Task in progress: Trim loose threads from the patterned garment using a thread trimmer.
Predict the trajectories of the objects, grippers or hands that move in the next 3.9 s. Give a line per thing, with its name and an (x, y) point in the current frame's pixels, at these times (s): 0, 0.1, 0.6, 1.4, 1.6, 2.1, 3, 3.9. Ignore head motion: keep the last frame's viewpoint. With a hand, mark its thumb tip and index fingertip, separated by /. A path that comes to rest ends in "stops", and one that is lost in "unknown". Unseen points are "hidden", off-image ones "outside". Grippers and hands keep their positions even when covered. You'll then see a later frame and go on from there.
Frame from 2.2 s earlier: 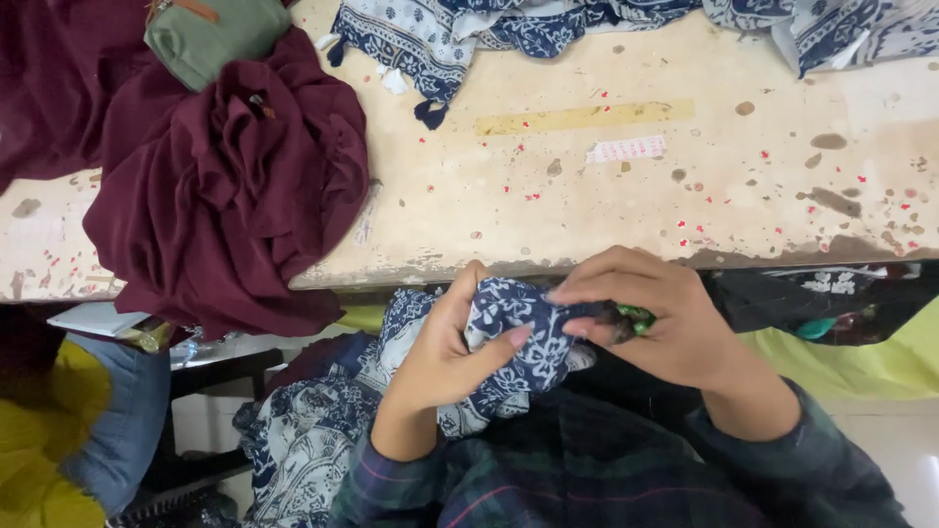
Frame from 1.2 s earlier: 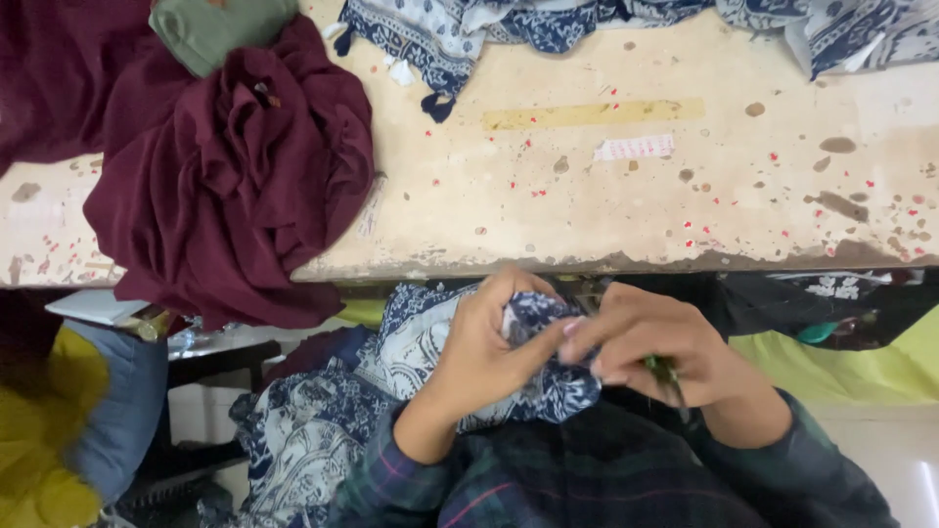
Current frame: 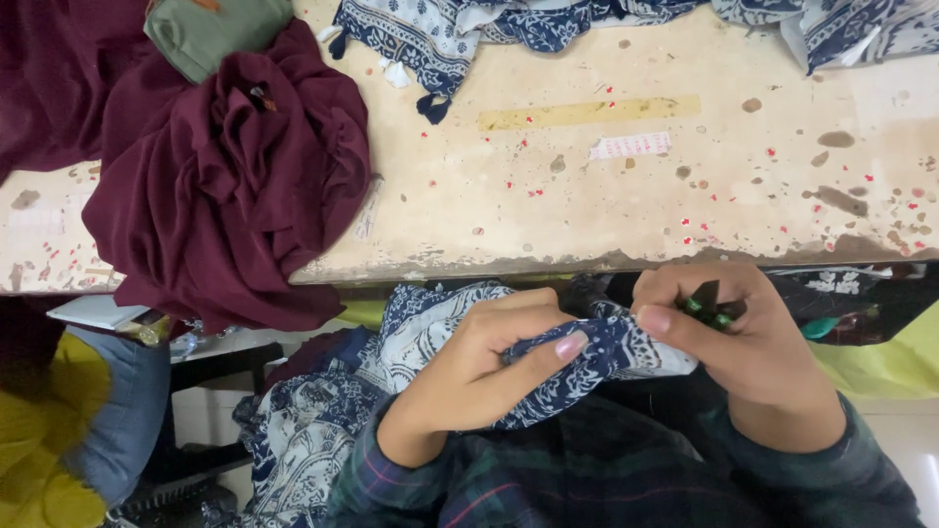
navy and white patterned garment: (455, 337) (456, 337) (502, 340) (455, 329) (452, 326) (450, 326) (434, 328) (505, 369)
green thread trimmer: (710, 311) (711, 311) (703, 351) (688, 419) (725, 349) (712, 351) (693, 324) (671, 349)
left hand: (577, 339)/(569, 361) (585, 346)/(566, 369) (535, 394)/(556, 431) (581, 374)/(567, 402) (574, 363)/(560, 403) (569, 363)/(561, 402) (553, 353)/(549, 372) (537, 300)/(538, 312)
right hand: (639, 308)/(652, 344) (640, 310)/(655, 346) (668, 371)/(673, 385) (612, 373)/(603, 371) (671, 329)/(657, 336) (656, 330)/(640, 333) (641, 387)/(633, 310) (646, 311)/(631, 331)

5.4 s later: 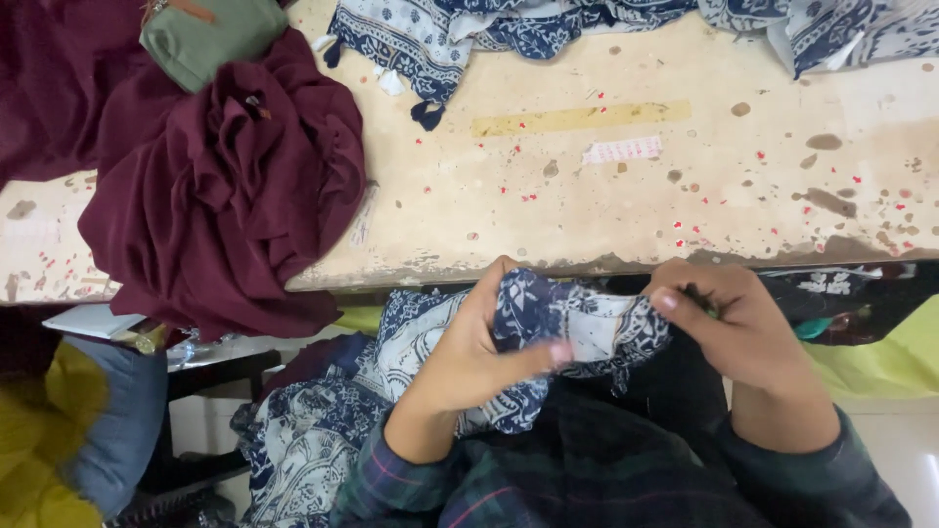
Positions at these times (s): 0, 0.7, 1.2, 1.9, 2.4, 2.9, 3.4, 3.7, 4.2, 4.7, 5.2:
navy and white patterned garment: (521, 337) (513, 364) (512, 365) (451, 356) (488, 374) (506, 407) (506, 377) (495, 380) (486, 355) (487, 354) (443, 366)
green thread trimmer: (701, 302) (696, 303) (667, 324) (571, 494) (563, 497) (619, 357) (585, 308) (593, 346) (568, 353) (583, 324) (571, 354)
left hand: (573, 353)/(553, 300) (536, 315)/(533, 313) (506, 312)/(523, 298) (578, 327)/(533, 257) (444, 391)/(476, 313) (526, 319)/(533, 330) (531, 340)/(501, 298) (521, 330)/(500, 298) (520, 334)/(459, 327) (534, 335)/(483, 314) (528, 321)/(484, 280)
right hand: (659, 293)/(653, 317) (638, 306)/(611, 291) (627, 291)/(608, 296) (539, 449)/(523, 442) (519, 465)/(510, 469) (594, 348)/(570, 340) (533, 311)/(527, 300) (534, 371)/(533, 325) (524, 346)/(531, 318) (557, 308)/(551, 313) (545, 336)/(529, 332)

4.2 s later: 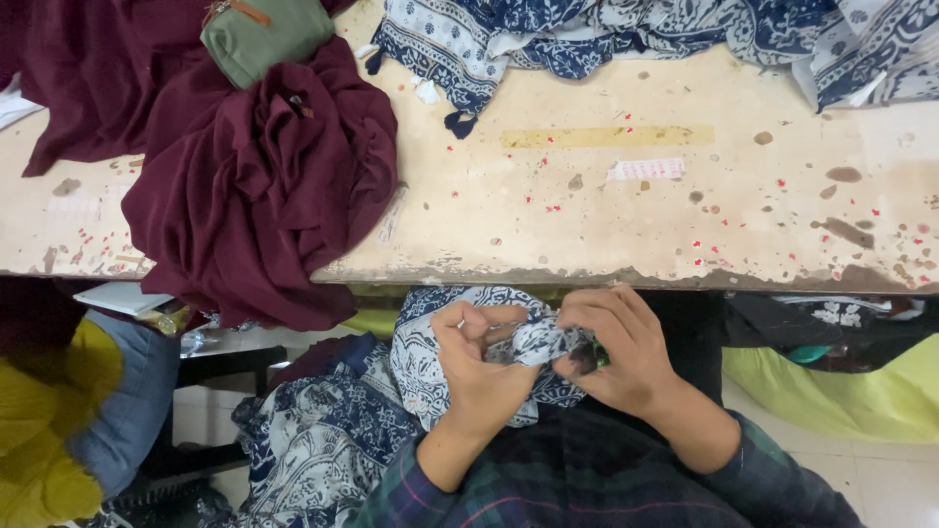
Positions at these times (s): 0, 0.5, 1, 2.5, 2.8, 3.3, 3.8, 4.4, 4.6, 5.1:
navy and white patterned garment: (506, 352) (505, 352) (463, 361) (452, 362) (452, 364) (444, 365) (457, 354) (534, 336) (581, 311) (592, 200)
green thread trimmer: (587, 355) (602, 329) (589, 357) (581, 319) (587, 314) (596, 312) (609, 309) (753, 265) (688, 288) (596, 320)
left hand: (540, 335)/(482, 323) (552, 338)/(503, 314) (547, 324)/(507, 281) (537, 305)/(512, 291) (540, 308)/(520, 294) (528, 305)/(482, 290) (539, 314)/(559, 305) (568, 356)/(551, 300) (493, 363)/(490, 317) (337, 237)/(318, 196)
right hand: (543, 346)/(552, 318) (577, 312)/(572, 316) (564, 338)/(549, 333) (554, 312)/(556, 298) (561, 308)/(560, 297) (558, 306)/(554, 302) (560, 308)/(562, 299) (702, 260)/(697, 238) (849, 186)/(849, 186) (830, 88)/(814, 81)

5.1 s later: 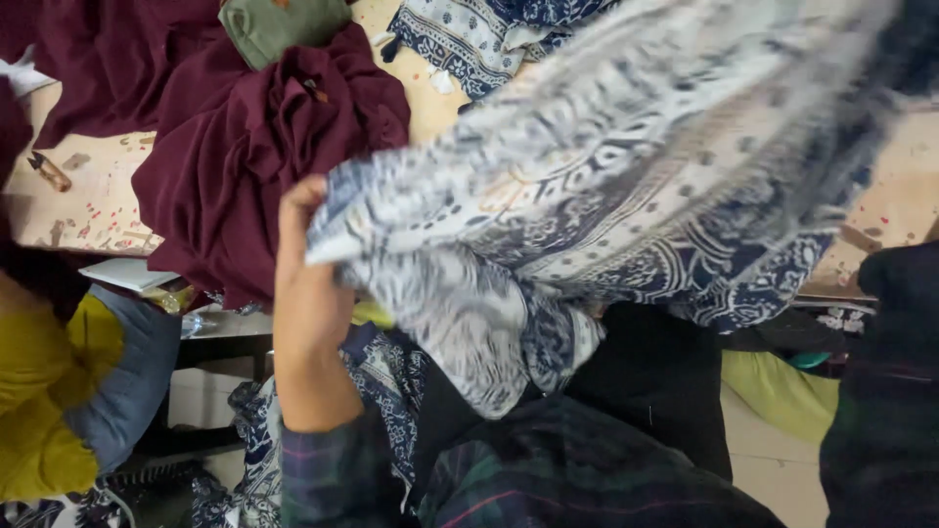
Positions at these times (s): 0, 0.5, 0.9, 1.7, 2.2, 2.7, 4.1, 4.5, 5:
navy and white patterned garment: (602, 198) (569, 198) (560, 214) (583, 180) (590, 181) (589, 174) (588, 172) (596, 169) (591, 175)
green thread trimmer: (600, 318) (550, 334) (755, 295) (804, 273) (744, 270) (719, 286) (695, 302) (773, 395) (655, 338)
left hand: (347, 223)/(330, 182) (349, 150)/(320, 107) (527, 346)/(519, 246) (622, 281)/(631, 276) (607, 305)/(549, 296) (625, 284)/(616, 306) (619, 283)/(609, 315) (602, 332)/(589, 361) (603, 334)/(588, 366)
right hand: (843, 96)/(828, 88) (541, 335)/(516, 322) (691, 343)/(682, 301) (745, 272)/(735, 239) (698, 265)/(745, 301) (675, 271)/(642, 278) (674, 303)/(671, 294) (727, 425)/(697, 392) (636, 354)/(656, 320)

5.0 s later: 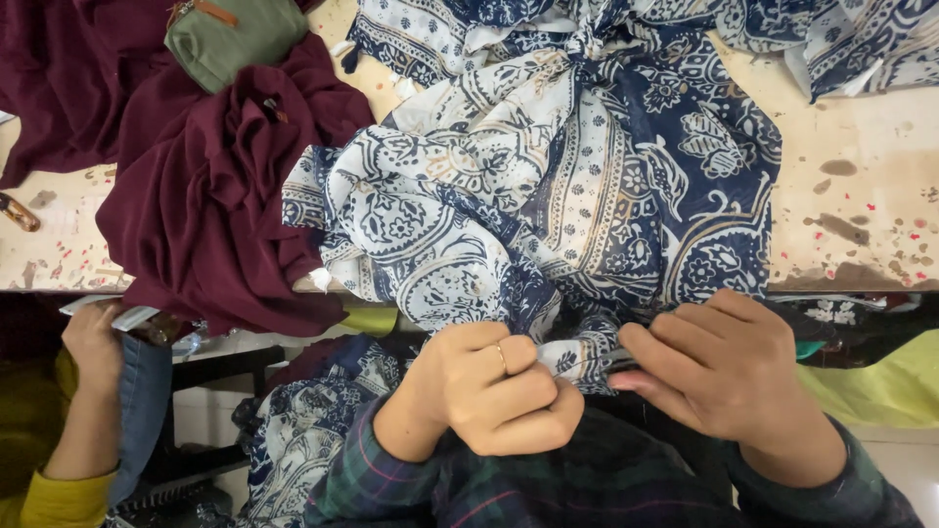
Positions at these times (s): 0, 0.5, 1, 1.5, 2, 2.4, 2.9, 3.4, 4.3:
green thread trimmer: (628, 359) (640, 366) (891, 252) (650, 345) (662, 310) (667, 298) (705, 353) (689, 314) (668, 297)
left hand: (565, 369)/(552, 402) (576, 371)/(562, 401) (552, 333)/(549, 339) (548, 312)/(551, 322) (545, 309)/(542, 319) (550, 312)/(550, 319) (566, 347)/(570, 334) (569, 345)/(561, 345) (572, 338)/(574, 312)
right hand: (608, 378)/(628, 338) (628, 395)/(624, 336) (829, 243)/(829, 293) (578, 337)/(587, 303) (614, 326)/(621, 297) (633, 319)/(615, 256) (647, 347)/(638, 344) (643, 331)/(629, 284) (626, 298)/(617, 294)

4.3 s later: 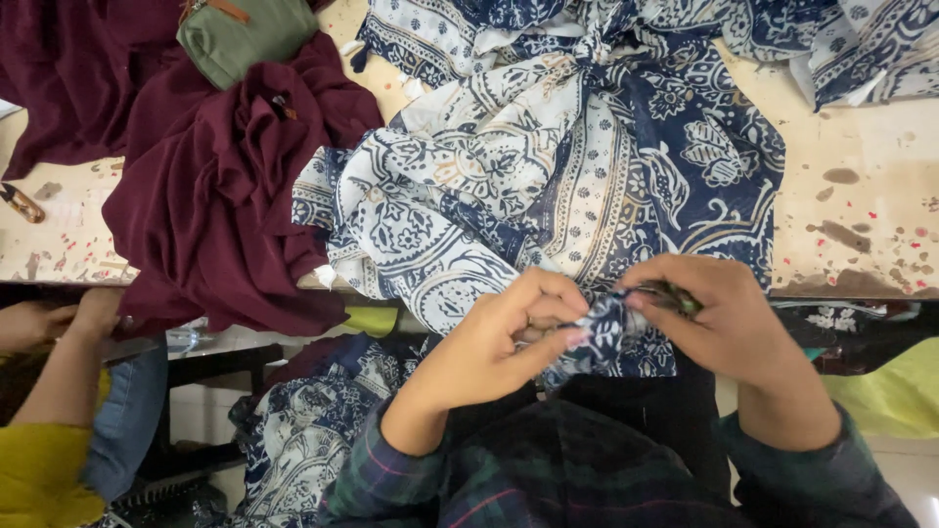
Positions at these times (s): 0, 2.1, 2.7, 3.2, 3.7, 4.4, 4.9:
navy and white patterned garment: (550, 198) (561, 187) (550, 178) (597, 179) (609, 190) (578, 210) (565, 201)
green thread trimmer: (675, 301) (817, 160) (631, 267) hidden hidden (921, 229) (796, 227)
left hand: (580, 338)/(583, 312) (439, 68)/outside (579, 304)/(567, 285) (300, 157)/(306, 163) (467, 205)/(478, 205) (476, 302)/(478, 307) (537, 298)/(538, 297)
right hand: (633, 301)/(624, 297) (751, 150)/(778, 141) (615, 279)/(620, 260) unknown

